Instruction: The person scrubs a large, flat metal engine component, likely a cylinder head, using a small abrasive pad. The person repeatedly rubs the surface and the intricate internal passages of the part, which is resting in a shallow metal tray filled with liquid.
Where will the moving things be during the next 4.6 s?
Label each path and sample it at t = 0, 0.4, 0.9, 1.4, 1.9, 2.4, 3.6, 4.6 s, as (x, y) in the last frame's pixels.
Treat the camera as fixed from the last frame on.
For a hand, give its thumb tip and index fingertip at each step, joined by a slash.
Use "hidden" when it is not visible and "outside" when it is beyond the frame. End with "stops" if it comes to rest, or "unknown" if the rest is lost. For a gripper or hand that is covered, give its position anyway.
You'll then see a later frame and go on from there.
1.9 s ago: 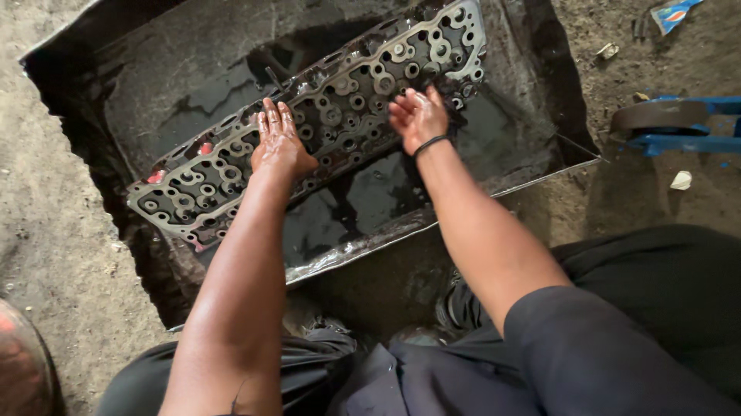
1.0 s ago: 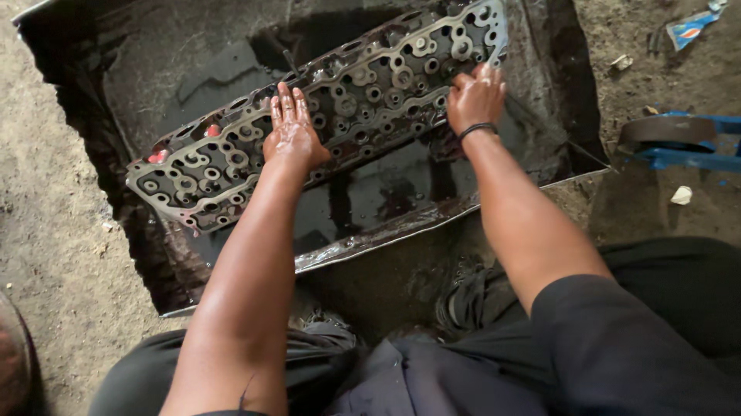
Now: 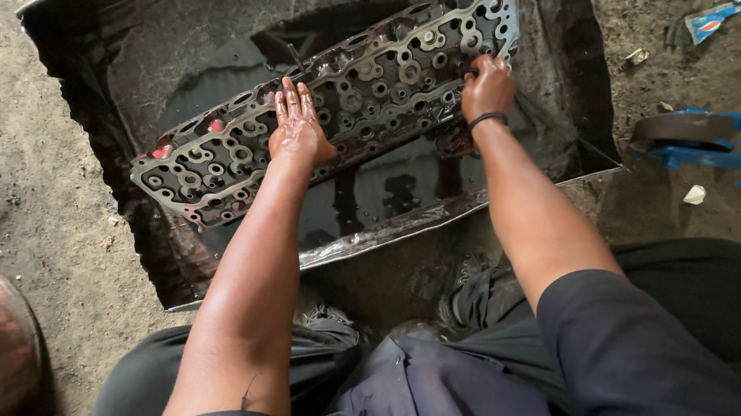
dark wet scrubbing rag: (453, 139) (453, 139) (453, 139) (452, 142) (451, 144) (450, 115) (470, 72) (469, 66)
left hand: (332, 149)/(296, 83) (336, 150)/(299, 84) (337, 153)/(298, 85) (340, 154)/(300, 86) (340, 156)/(299, 89) (335, 141)/(285, 88) (368, 110)/(348, 42) (363, 102)/(348, 42)
right hand: (470, 75)/(474, 66) (451, 76)/(458, 77) (451, 82)/(458, 77) (425, 155)/(427, 153) (424, 176)/(425, 168) (454, 85)/(454, 84) (499, 55)/(510, 57) (514, 46)/(511, 44)

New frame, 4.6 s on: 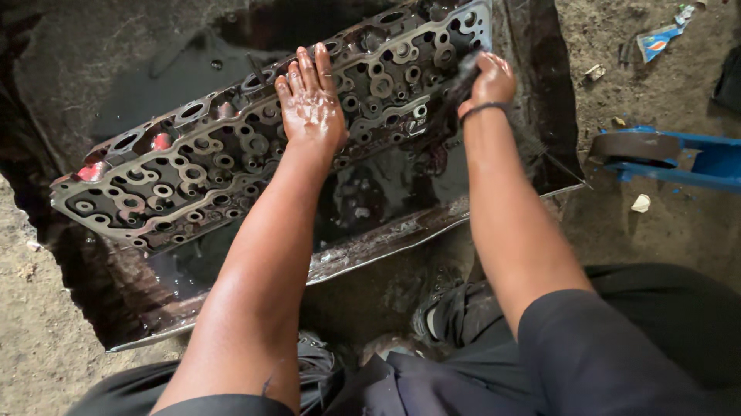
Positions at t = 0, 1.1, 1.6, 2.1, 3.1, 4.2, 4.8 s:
dark wet scrubbing rag: (457, 95) (454, 110) (450, 117) (442, 104) (456, 103) (393, 198) (374, 225)
left hand: (331, 113)/(313, 45) (330, 106)/(314, 46) (331, 105)/(315, 46) (327, 101)/(314, 46) (327, 97)/(314, 43) (343, 96)/(334, 47) (349, 211)/(327, 184)
right hand: (485, 57)/(481, 54) (472, 63)/(478, 54) (468, 75)/(474, 64) (456, 77)/(461, 68) (481, 69)/(478, 56) (382, 174)/(385, 176) (377, 171)/(377, 168)

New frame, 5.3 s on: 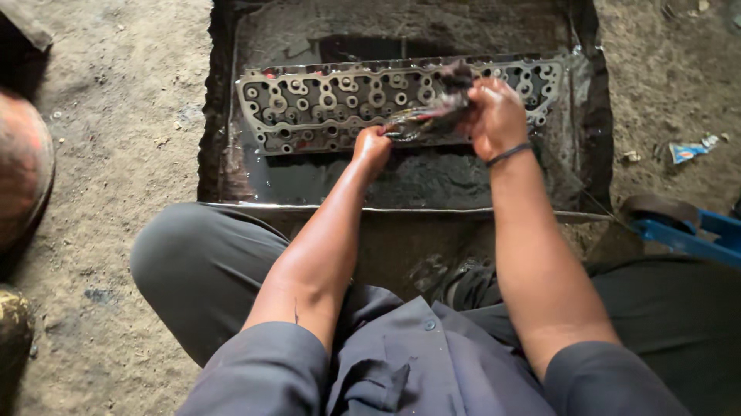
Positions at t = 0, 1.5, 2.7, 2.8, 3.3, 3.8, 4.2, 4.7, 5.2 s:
dark wet scrubbing rag: (431, 111) (375, 128) (343, 108) (338, 108) (405, 166) (417, 148) (434, 138) (430, 85) (394, 102)
left hand: (393, 136)/(391, 135) (369, 124)/(366, 121) (322, 102)/(325, 100) (320, 109)/(323, 106) (389, 149)/(389, 155) (415, 134)/(417, 131) (407, 134)/(407, 130) (392, 99)/(404, 112) (388, 101)/(386, 98)
right hand: (475, 92)/(478, 85) (392, 141)/(386, 137) (407, 174)/(406, 175) (401, 175)/(401, 176) (412, 154)/(417, 150) (399, 163)/(415, 134) (428, 148)/(433, 134) (419, 97)/(419, 95) (383, 127)/(395, 99)

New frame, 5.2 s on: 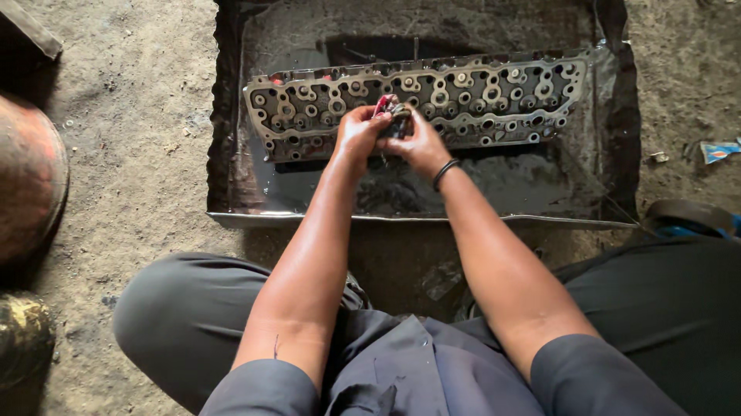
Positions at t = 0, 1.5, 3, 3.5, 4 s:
dark wet scrubbing rag: (394, 118) (434, 145) (428, 196) stops
left hand: (388, 117)/(387, 111) (385, 141)/(378, 140) (389, 77)/(387, 69) (387, 165)/(384, 156) (373, 127)/(358, 94)
right hand: (382, 146)/(397, 112) (427, 146)/(436, 135) (437, 80)/(431, 97) (416, 158)/(424, 161) (429, 170)/(422, 158)

